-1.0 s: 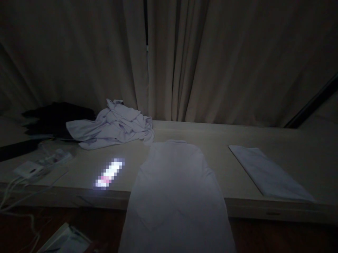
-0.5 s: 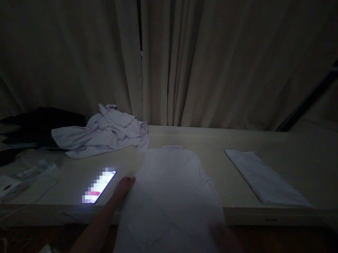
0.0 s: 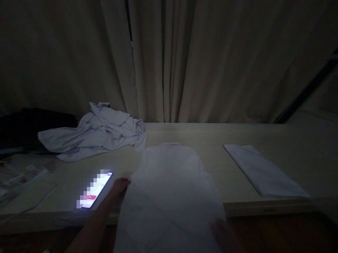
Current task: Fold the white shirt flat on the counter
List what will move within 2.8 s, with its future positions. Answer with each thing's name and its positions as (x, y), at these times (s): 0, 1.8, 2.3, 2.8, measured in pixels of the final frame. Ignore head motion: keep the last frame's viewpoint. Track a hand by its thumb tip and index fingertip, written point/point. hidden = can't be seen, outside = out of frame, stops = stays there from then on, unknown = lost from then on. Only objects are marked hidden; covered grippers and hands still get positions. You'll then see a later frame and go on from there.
white collared shirt: (169, 197) (170, 195) (168, 194) (169, 190)
right hand: (211, 224)/(213, 223) (208, 184)/(205, 179) (205, 179)/(204, 174) (204, 178)/(203, 172)

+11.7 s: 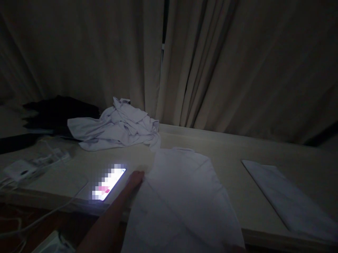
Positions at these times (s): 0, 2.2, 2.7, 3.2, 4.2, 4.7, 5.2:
white collared shirt: (182, 201) (180, 197) (177, 197) (178, 190) (183, 194) (179, 193) (184, 191)
left hand: (144, 174)/(144, 179) (152, 167)/(149, 170) (151, 169)/(149, 169) (152, 166)/(150, 166) (152, 192)/(151, 192) unknown

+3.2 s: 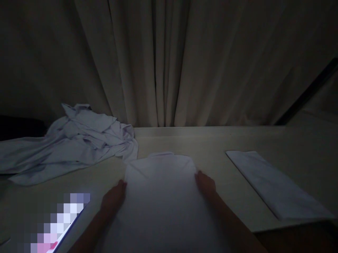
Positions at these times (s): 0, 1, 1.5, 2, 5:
white collared shirt: (162, 207) (168, 211) (164, 209) (168, 207) (162, 208)
left hand: (124, 186)/(123, 185) (123, 226)/(123, 224) unknown
right hand: (196, 174)/(199, 177) (202, 174)/(203, 170) (189, 177)/(193, 167) (213, 187)/(212, 186) unknown

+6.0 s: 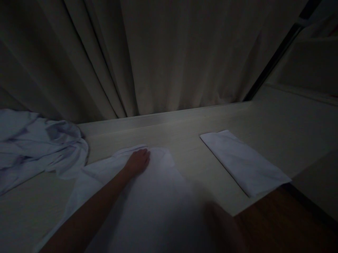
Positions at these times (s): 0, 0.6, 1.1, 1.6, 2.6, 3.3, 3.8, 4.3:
left hand: (148, 158)/(149, 155) (151, 163)/(150, 151) (126, 202)/(131, 188) outside (72, 215)/(68, 196) (102, 178)/(97, 166) (100, 178)/(96, 165) (71, 174)/(74, 169)
right hand: (207, 211)/(202, 214) (163, 165)/(165, 155) (165, 163)/(166, 152) (144, 166)/(145, 154) (108, 161)/(111, 151) (122, 164)/(130, 150) (125, 169)/(131, 154) (125, 169)/(132, 154)

